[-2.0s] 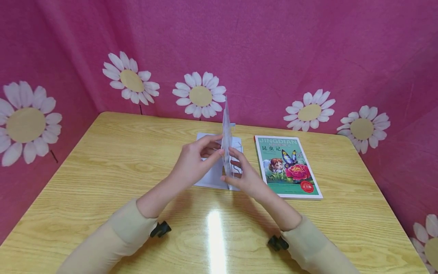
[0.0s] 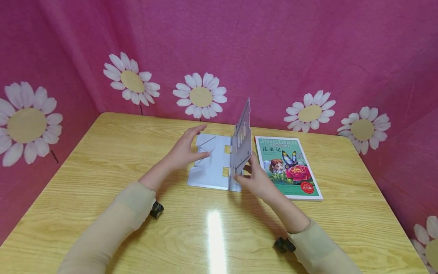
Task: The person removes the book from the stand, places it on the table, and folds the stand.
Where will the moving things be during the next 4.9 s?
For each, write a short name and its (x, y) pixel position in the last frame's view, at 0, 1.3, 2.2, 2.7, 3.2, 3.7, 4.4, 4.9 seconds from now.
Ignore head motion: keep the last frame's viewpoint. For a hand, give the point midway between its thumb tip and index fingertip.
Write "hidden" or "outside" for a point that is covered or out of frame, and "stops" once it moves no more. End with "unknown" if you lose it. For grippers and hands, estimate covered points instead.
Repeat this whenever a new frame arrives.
left hand: (211, 139) (207, 153) (208, 155) (209, 156) (209, 157) (209, 157) (209, 155) (201, 146)

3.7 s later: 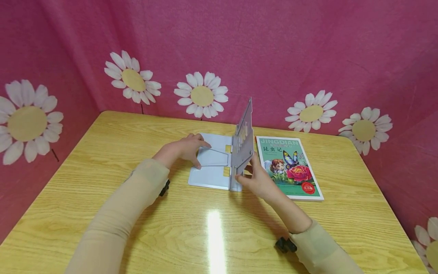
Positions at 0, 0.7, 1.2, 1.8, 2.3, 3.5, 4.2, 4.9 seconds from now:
white unicorn-print folding book stand: (233, 151) (233, 151) (232, 151) (227, 154) (225, 151) (220, 149) (215, 151) (211, 153)
left hand: (210, 157) (210, 155) (202, 146) (195, 133) (214, 124) (212, 126) (200, 130) (189, 138)
right hand: (242, 159) (241, 160) (238, 160) (232, 159) (228, 159) (223, 162) (235, 155) (237, 151)

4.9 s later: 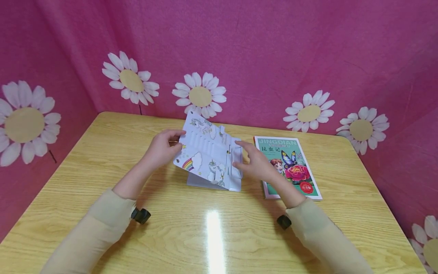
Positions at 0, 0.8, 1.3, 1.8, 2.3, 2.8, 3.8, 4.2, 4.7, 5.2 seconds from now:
left hand: (187, 138) (181, 145) (180, 148) (179, 152) (180, 156) (180, 157) (187, 151) (202, 159) (211, 169) (214, 172)

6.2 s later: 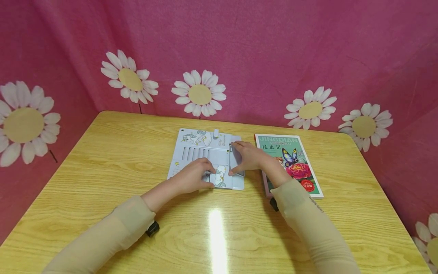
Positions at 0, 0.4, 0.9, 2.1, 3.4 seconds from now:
left hand: (218, 179) (218, 179) (220, 161) (220, 131) (220, 133)

